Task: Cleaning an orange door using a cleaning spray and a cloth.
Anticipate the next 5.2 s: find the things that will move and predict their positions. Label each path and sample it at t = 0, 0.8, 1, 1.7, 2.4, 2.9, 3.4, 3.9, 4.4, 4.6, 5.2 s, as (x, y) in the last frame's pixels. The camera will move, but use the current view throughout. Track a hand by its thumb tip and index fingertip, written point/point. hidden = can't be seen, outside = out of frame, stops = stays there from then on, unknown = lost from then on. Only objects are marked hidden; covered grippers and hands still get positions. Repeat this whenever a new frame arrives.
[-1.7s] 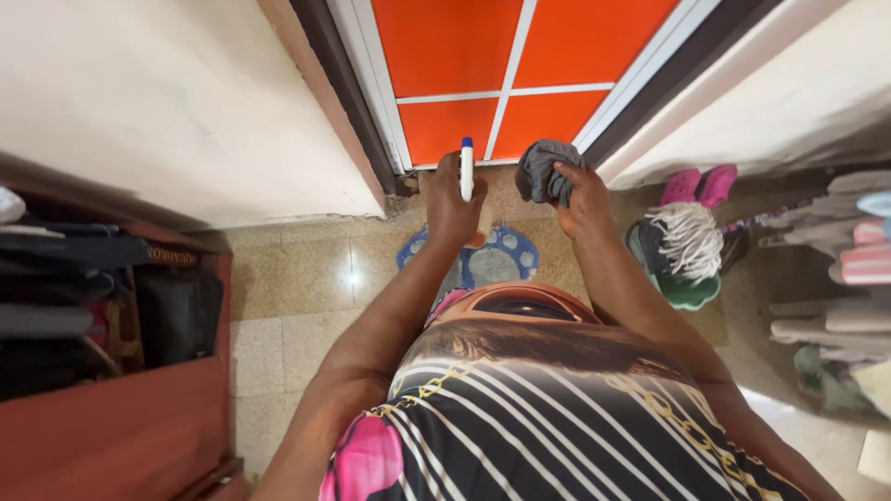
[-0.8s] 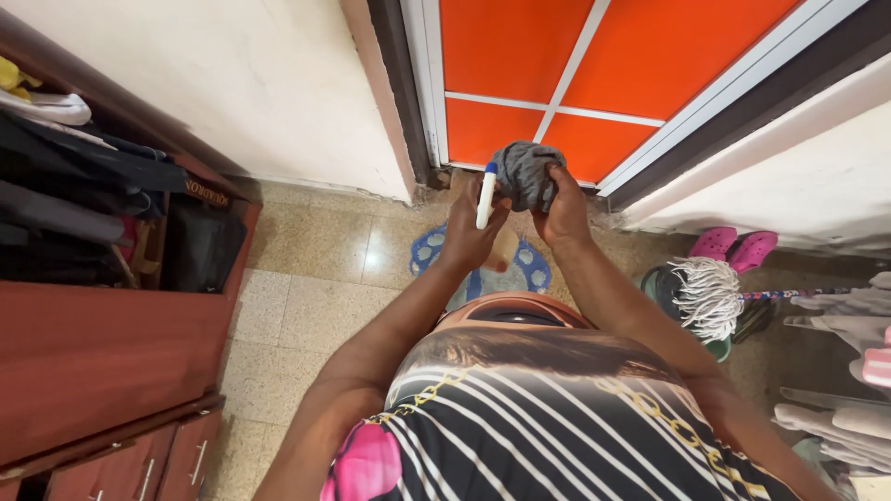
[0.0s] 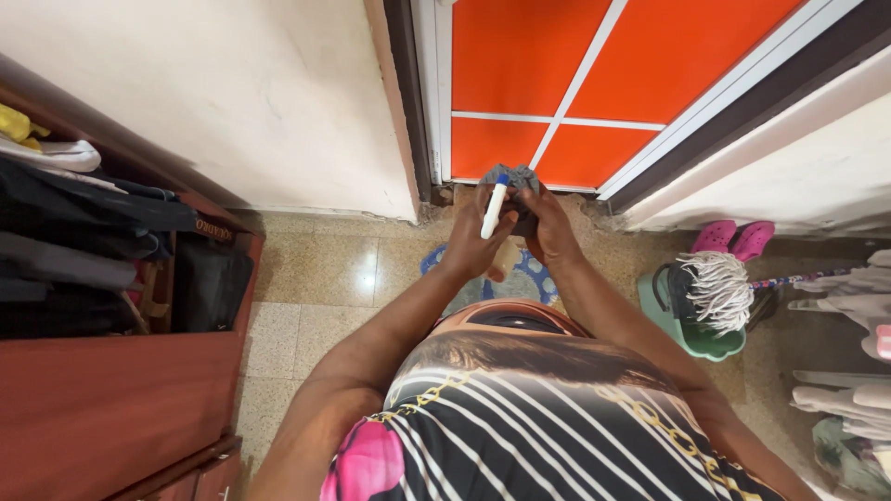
white spray bottle with blue nozzle: (493, 212) (411, 203) (412, 208) (414, 219) (447, 193) (466, 167) (458, 122) (444, 79) (450, 37) (463, 31) (498, 0)
grey cleaning cloth: (515, 192) (539, 203) (542, 206) (499, 220) (527, 192) (530, 167) (515, 130) (496, 93) (500, 54) (504, 45) (533, 24)
left hand: (518, 216)/(507, 194) (430, 199)/(419, 185) (431, 201)/(420, 191) (433, 212)/(422, 204) (465, 188)/(456, 178) (483, 159)/(472, 149) (476, 115)/(463, 107) (460, 72)/(446, 62) (466, 26)/(449, 24) (476, 18)/(461, 18) outside
right hand: (530, 187)/(518, 174) (551, 193)/(558, 178) (553, 197)/(555, 184) (508, 209)/(506, 200) (534, 180)/(536, 172) (538, 152)/(541, 148) (520, 113)/(520, 110) (498, 75)/(502, 77) (499, 36)/(498, 39) (504, 28)/(502, 30) (536, 3)/(530, 10)

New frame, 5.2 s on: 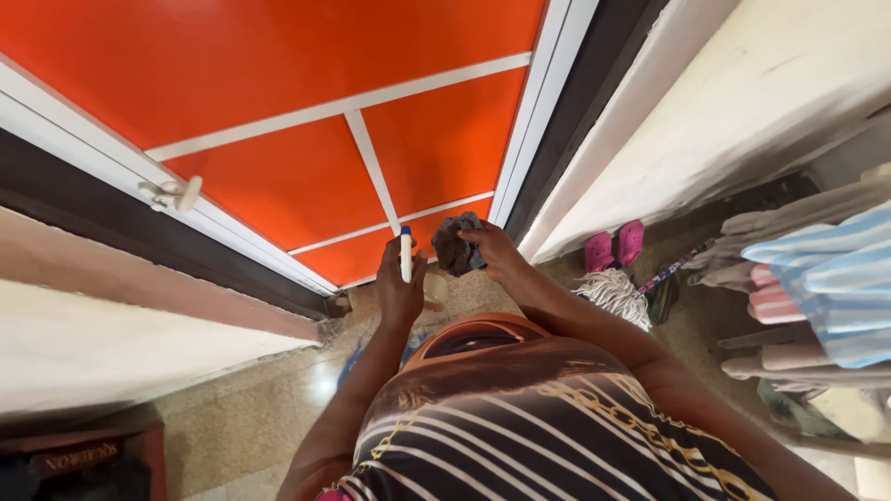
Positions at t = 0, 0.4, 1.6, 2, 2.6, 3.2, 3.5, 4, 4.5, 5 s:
white spray bottle with blue nozzle: (406, 259) (395, 275) (180, 408) (93, 483) outside outside outside (32, 464) (7, 425) (22, 387)
grey cleaning cloth: (457, 244) (461, 270) (298, 336) (232, 386) (164, 442) (129, 439) (122, 435) (128, 389) (98, 351) (116, 334)
left hand: (423, 252)/(410, 242) (414, 270)/(403, 258) (193, 396)/(180, 381) (101, 466)/(86, 455) outside outside outside (38, 455)/(18, 445) (12, 419)/outside (29, 380)/(16, 366)
right hand: (462, 230)/(458, 224) (468, 255)/(465, 248) (292, 325)/(295, 306) (223, 372)/(223, 360) (146, 437)/(155, 406) (109, 433)/(119, 413) (103, 426)/(110, 414) (110, 384)/(112, 374) (85, 348)/(86, 341) (101, 330)/(108, 322)

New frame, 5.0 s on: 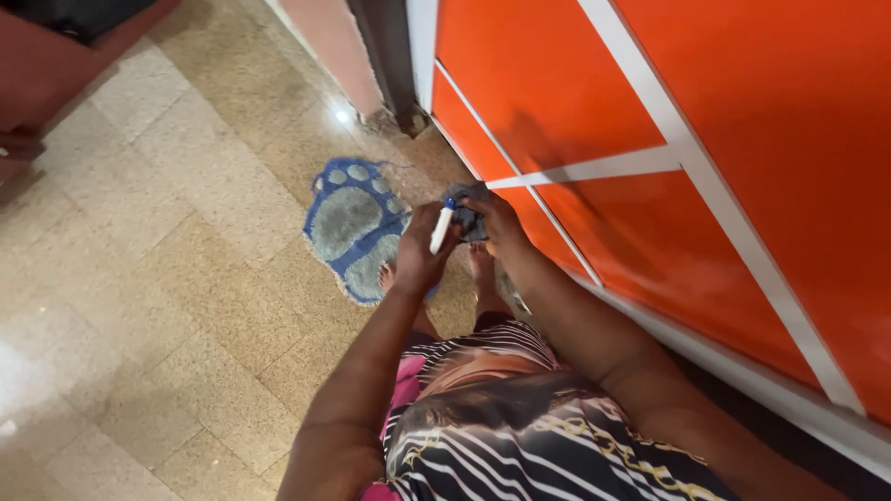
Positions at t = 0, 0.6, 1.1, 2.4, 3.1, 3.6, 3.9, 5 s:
white spray bottle with blue nozzle: (441, 230) (461, 129) (450, 101) (445, 74) (432, 70) stops
grey cleaning cloth: (469, 212) (487, 132) (473, 121) (458, 106) (450, 66) (476, 58) (489, 80) (483, 53)
left hand: (458, 229)/(445, 204) (474, 130)/(466, 107) (461, 99)/(453, 84) (453, 74)/(449, 60) (441, 67)/(435, 55) stops
right hand: (466, 201)/(463, 192) (493, 124)/(493, 113) (480, 109)/(476, 104) (463, 92)/(463, 87) (454, 72)/(450, 59) (480, 68)/(478, 52) (493, 88)/(492, 76) (492, 67)/(492, 58)

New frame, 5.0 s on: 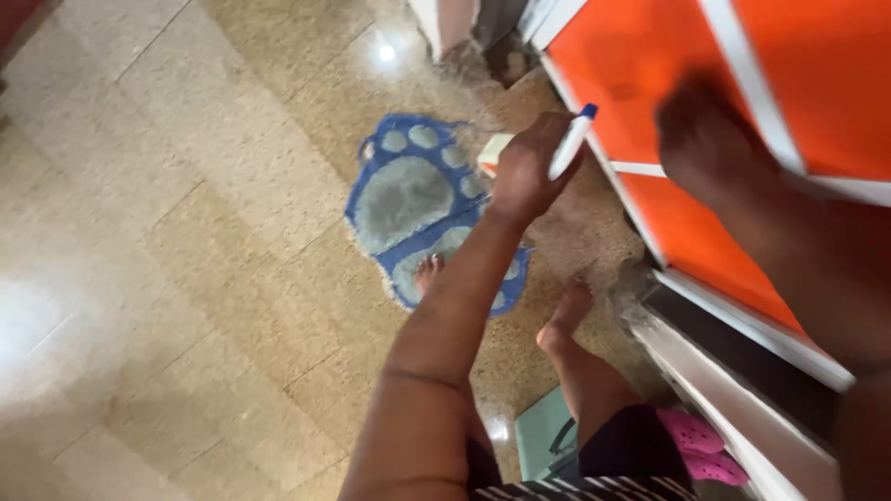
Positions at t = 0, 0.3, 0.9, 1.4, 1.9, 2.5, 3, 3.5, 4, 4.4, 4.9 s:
white spray bottle with blue nozzle: (564, 147) (557, 145) (566, 158) (559, 153) (561, 169) (560, 165) (559, 173) (558, 172) (544, 174) stops
grey cleaning cloth: (668, 111) (655, 96) (622, 61) (623, 63) (637, 67) (653, 72) (632, 51) hidden hidden hidden hidden
left hand: (582, 151)/(575, 119) (576, 149)/(570, 115) (583, 155)/(574, 126) (575, 158)/(565, 128) (578, 169)/(569, 142) (576, 166)/(566, 141) (579, 165)/(571, 140) (578, 167)/(568, 142) (563, 169)/(552, 143) stops
right hand: (682, 144)/(688, 126) (683, 144)/(686, 138) (635, 112)/(641, 84) (625, 78)/(636, 58) (653, 132)/(661, 128) (654, 96)/(664, 77) (640, 76)/(646, 44) (635, 159)/(637, 148) (595, 109)/(595, 84) (619, 129)/(625, 115) (624, 120)/(632, 117)

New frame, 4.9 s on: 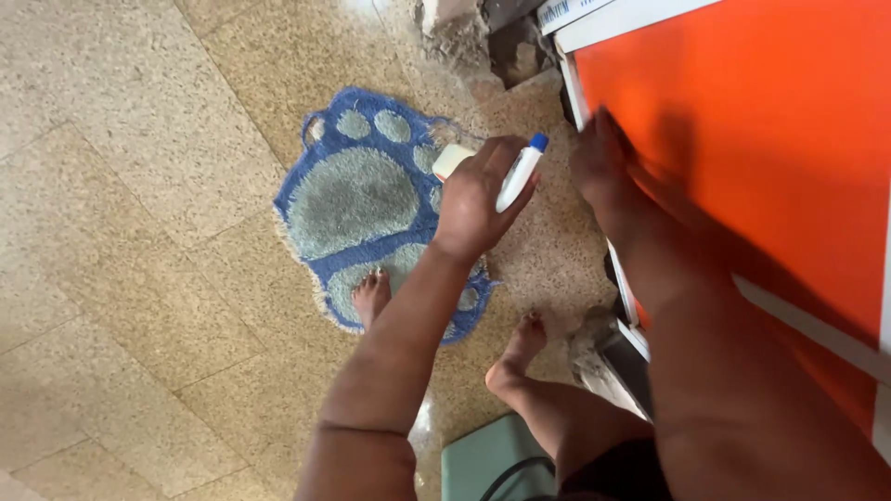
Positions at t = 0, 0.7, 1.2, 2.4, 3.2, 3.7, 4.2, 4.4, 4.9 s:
white spray bottle with blue nozzle: (514, 178) (515, 179) (513, 179) (521, 192) (514, 195) (517, 195) (521, 189) (526, 194) (517, 195)
grey cleaning cloth: hidden hidden (561, 135) (549, 134) (557, 110) (563, 92) (582, 82) (588, 69) (549, 69)
left hand: (537, 175)/(526, 143) (537, 175)/(527, 144) (539, 177)/(528, 146) (539, 194)/(531, 159) (539, 194)/(531, 160) (538, 192)/(530, 163) (535, 195)/(532, 159) (535, 195)/(533, 157) (536, 196)/(530, 163)
right hand: (597, 128)/(605, 125) (571, 100)/(587, 78) (569, 139)/(576, 137) (552, 137)/(558, 115) (520, 175)/(520, 168) (562, 124)/(564, 115) (564, 124)/(570, 108) (572, 110)/(577, 84) (566, 100)/(564, 74)

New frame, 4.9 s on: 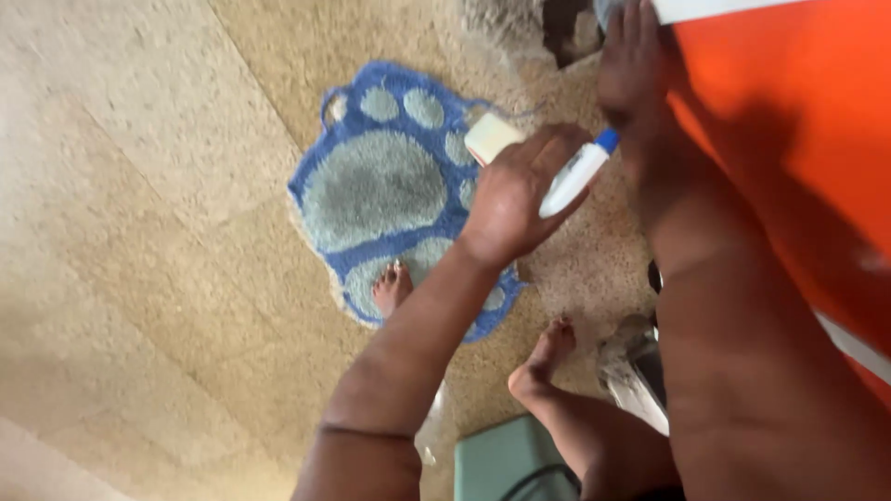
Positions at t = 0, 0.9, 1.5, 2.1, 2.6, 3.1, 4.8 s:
white spray bottle with blue nozzle: (569, 178) (550, 185) (533, 201) (480, 249) (488, 260) (476, 272) (455, 267)
grey cleaning cloth: (607, 11) (572, 67) (591, 73) (676, 77) hidden hidden outside
left hand: (594, 179)/(588, 137) (574, 185)/(568, 143) (562, 199)/(549, 160) (509, 231)/(493, 198) (522, 245)/(507, 207) (511, 251)/(488, 212) (492, 259)/(467, 217)
right hand: (625, 50)/(625, 18) (589, 94)/(598, 70) (628, 114)/(625, 110) (692, 118)/(723, 84) unknown

